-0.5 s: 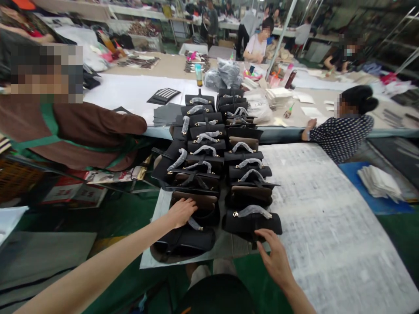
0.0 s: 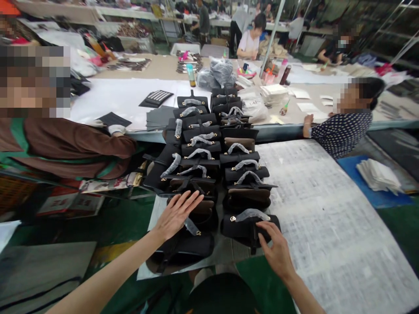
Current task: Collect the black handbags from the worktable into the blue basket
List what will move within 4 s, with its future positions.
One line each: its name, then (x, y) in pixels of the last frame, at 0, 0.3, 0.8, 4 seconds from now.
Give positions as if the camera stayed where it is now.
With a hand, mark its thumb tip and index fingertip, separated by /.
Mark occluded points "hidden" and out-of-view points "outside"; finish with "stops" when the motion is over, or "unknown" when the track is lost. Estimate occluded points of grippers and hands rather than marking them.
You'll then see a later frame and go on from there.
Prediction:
black handbag: (181, 248) (181, 248) (181, 253) outside
black handbag: (250, 229) (250, 228) (251, 229) outside
left hand: (184, 212)/(201, 199) (185, 210)/(197, 199) (158, 265)/(174, 242) unknown
right hand: (263, 234)/(257, 225) (265, 232)/(260, 224) (236, 246)/(229, 239) unknown

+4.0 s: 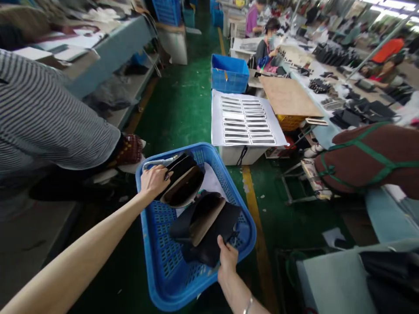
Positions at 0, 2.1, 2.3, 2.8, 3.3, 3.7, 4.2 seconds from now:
black handbag: (411, 267) (411, 267) (411, 267) (397, 256) outside outside outside
left hand: (174, 175)/(167, 176) outside outside outside outside outside outside
right hand: (221, 235)/(218, 247) outside outside outside outside outside outside

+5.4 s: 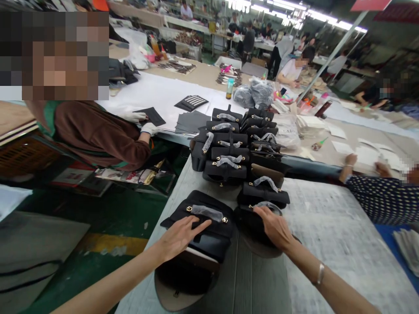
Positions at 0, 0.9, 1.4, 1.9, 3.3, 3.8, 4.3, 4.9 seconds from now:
black handbag: (188, 269) outside outside hidden hidden hidden hidden hidden
bunch of black handbags: (200, 229) (182, 240) outside hidden hidden hidden hidden hidden
left hand: (187, 229)/(210, 219) (167, 271)/(184, 256) unknown

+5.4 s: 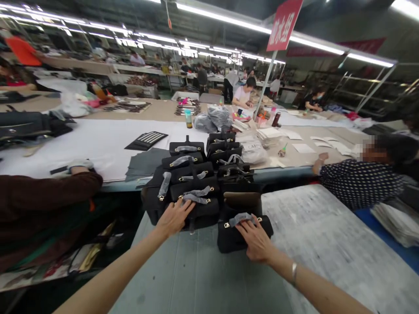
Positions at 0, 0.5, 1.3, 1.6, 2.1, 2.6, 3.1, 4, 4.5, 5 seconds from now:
bunch of black handbags: (195, 201) (192, 197) (192, 197) (192, 197) (188, 199) (188, 220) (183, 272) (182, 285) stops
bunch of black handbags: (242, 222) (236, 205) (234, 198) (235, 200) (235, 201) (239, 207) (236, 212) stops
left hand: (185, 217)/(196, 203) (188, 191)/(189, 166) (191, 189)/(194, 167) (192, 188)/(200, 172) (189, 195)/(198, 174) (174, 232)/(182, 202) outside/(188, 262) (171, 195)/(163, 186) (174, 191)/(167, 190) (162, 188)/(154, 184)
right hand: (249, 243)/(234, 222) (249, 200)/(238, 194) (236, 194)/(235, 186) (235, 193)/(236, 182) (229, 184)/(227, 185) (234, 192)/(231, 194) (233, 199)/(231, 200) stops

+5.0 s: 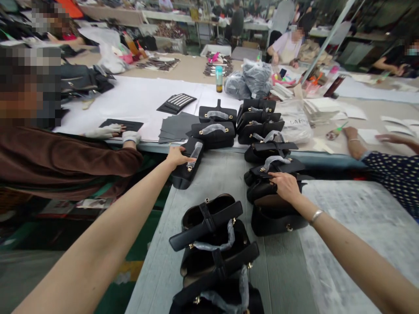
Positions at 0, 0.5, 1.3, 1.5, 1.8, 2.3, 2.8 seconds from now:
bunch of black handbags: (215, 260) (215, 260) (206, 295) (206, 283) (207, 273) (220, 250) (218, 238)
black handbag: (187, 164) (206, 196) (207, 202) (210, 199) stops
bunch of black handbags: (276, 201) (279, 205) (288, 215) (288, 215) (288, 215) (284, 210) (278, 192)
left hand: (193, 156)/(185, 150) (202, 203)/(216, 198) (205, 253)/(220, 212) (200, 273)/(220, 215) (204, 255)/(229, 221) (213, 252)/(233, 222) (211, 249)/(226, 217)
right hand: (273, 182)/(269, 182) (283, 189)/(274, 182) (228, 298)/(221, 272) (215, 277)/(219, 267) (212, 249)/(214, 245) (306, 221)/(298, 191) (279, 182)/(268, 158)

